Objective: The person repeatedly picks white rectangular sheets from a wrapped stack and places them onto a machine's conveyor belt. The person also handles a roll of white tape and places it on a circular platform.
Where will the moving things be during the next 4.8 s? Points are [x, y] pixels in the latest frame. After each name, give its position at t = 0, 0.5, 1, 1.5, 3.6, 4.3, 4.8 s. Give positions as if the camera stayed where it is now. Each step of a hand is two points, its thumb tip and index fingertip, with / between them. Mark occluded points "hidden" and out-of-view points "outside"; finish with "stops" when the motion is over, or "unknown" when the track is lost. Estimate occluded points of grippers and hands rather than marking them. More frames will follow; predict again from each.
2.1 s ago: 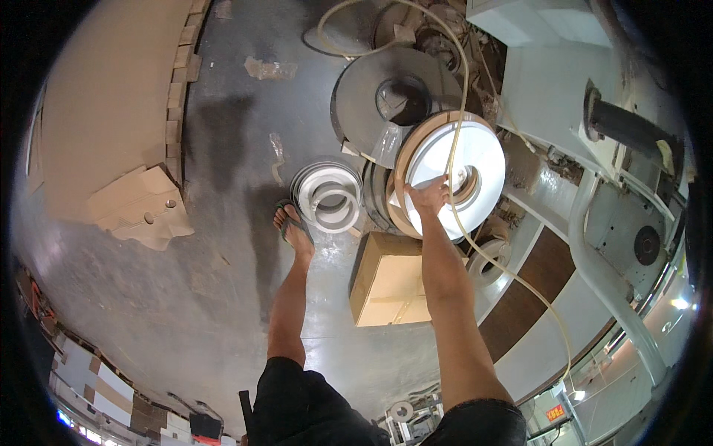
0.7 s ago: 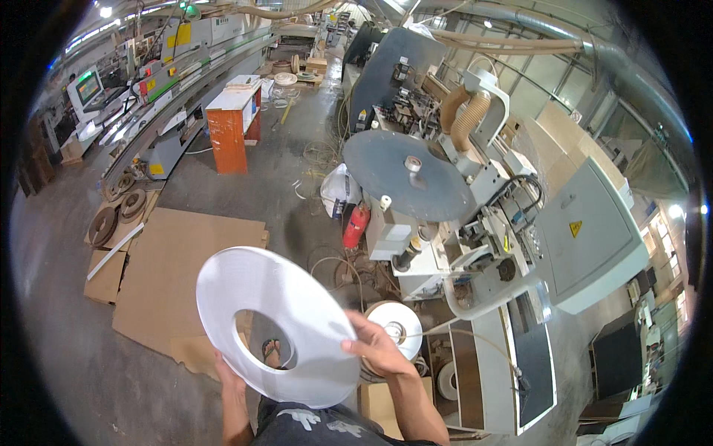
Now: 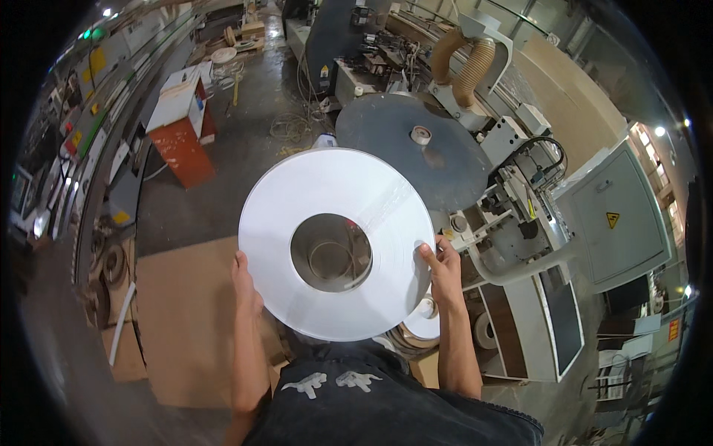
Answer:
white edge banding tape roll: [334, 248] [355, 177] [379, 145] [428, 149] stops
clear adhesive tape strip: [382, 207] [402, 139] [416, 126] [384, 119] hidden hidden hidden
left hand: [240, 251]/[253, 248] [285, 150]/[296, 153] [334, 104]/[343, 109] [410, 58]/[420, 80] [342, 302]/[339, 297] [522, 428]/[522, 423] [530, 402]/[526, 398]
right hand: [423, 244]/[423, 241] [425, 162]/[428, 166] [428, 127]/[435, 130] [489, 174]/[488, 178] [441, 441]/[453, 442] outside [626, 415]/[623, 407]

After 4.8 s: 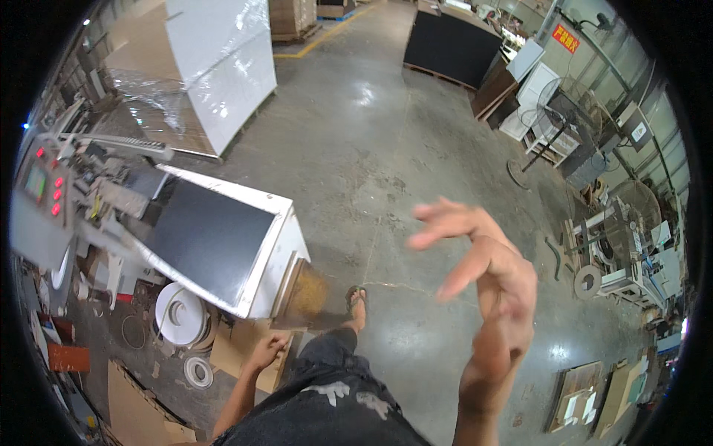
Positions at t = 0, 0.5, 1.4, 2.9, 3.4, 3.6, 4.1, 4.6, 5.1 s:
white rectangular panel: hidden hidden hidden outside [166, 65] [178, 109] [178, 176] [163, 189] [147, 180]
left hand: [287, 340]/[286, 335] [330, 168]/[328, 171] [228, 115]/[225, 119] [170, 1]/outside [204, 90]/[189, 99] [231, 118]/[219, 138] [227, 177]/[227, 199] [216, 187]/[208, 207] [188, 173]/[176, 185]
right hand: [479, 347]/[448, 289] [423, 1]/[393, 4] outside outside/[174, 4] [175, 48]/[173, 51] [178, 95]/[171, 105] [167, 165]/[163, 170] [156, 174]/[156, 178] [143, 166]/[140, 171]

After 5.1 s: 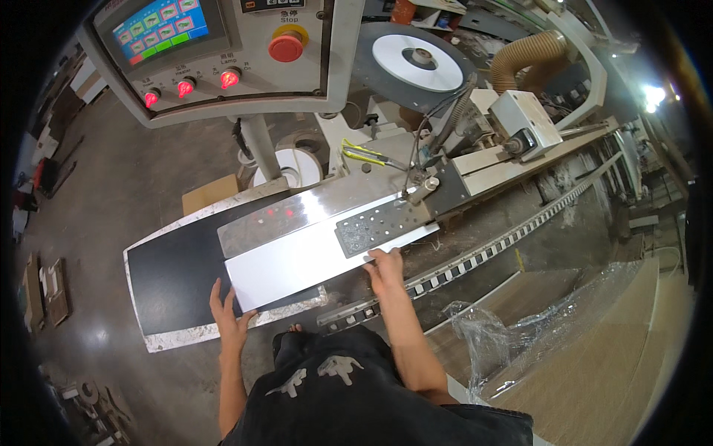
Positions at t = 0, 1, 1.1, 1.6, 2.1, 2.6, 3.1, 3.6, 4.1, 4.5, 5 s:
yellow utility knife: [368, 155] [368, 155] [368, 155] [368, 155] [368, 155] [368, 155] [368, 155] [368, 155] [378, 213] [329, 198] [392, 66]
left hand: [255, 312]/[236, 288] [155, 377]/[142, 362] [134, 375]/[124, 359] [153, 420]/[159, 419] [120, 312]/[125, 313] [73, 195]/[75, 196] [140, 142]/[142, 147] [232, 28]/[233, 31] [258, 18]/[254, 18] [309, 20]/[307, 24] [353, 41]/[352, 45]
right hand: [371, 252]/[385, 241] [378, 249]/[374, 248] [309, 249]/[323, 242] [96, 329]/[93, 319] [95, 264]/[98, 253] [123, 191]/[132, 189] [178, 93]/[190, 92] [276, 104]/[283, 118] [366, 221]/[366, 235] [341, 217]/[336, 222] [385, 79]/[381, 86]

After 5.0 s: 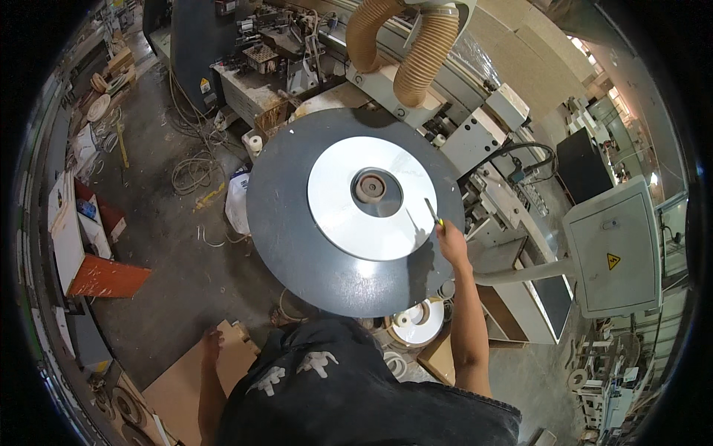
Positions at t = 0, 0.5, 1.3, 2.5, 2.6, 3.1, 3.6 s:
yellow utility knife: [437, 219] [407, 168] [346, 215] [500, 203] [500, 206] [507, 202] [507, 202]
clear adhesive tape strip: hidden hidden hidden [163, 252] [136, 260] [195, 333] [233, 349]
left hand: [217, 330]/[219, 329] [237, 360]/[240, 359] [245, 245]/[243, 232] [134, 247]/[142, 240] [98, 267]/[104, 264] [182, 326]/[184, 328] [206, 345]/[212, 348]
right hand: [439, 225]/[443, 228] [406, 174]/[411, 174] [356, 225]/[358, 219] [497, 213]/[504, 212] [494, 210]/[498, 206] [398, 176]/[395, 164] [396, 178]/[393, 171]

